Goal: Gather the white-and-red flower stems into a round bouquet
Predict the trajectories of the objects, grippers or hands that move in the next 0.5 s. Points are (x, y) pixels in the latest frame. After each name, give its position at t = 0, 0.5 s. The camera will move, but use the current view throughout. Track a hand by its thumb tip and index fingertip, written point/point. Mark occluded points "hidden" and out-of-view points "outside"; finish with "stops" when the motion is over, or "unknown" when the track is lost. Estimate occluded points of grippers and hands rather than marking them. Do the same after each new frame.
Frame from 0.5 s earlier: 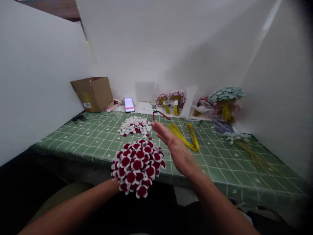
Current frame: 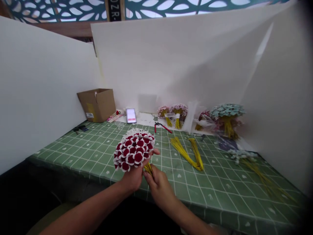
white-and-red flower bouquet: (134, 151) (154, 134)
left hand: (154, 154)/(155, 158) (173, 142)/(165, 153)
right hand: (145, 171)/(143, 175) (160, 161)/(156, 154)

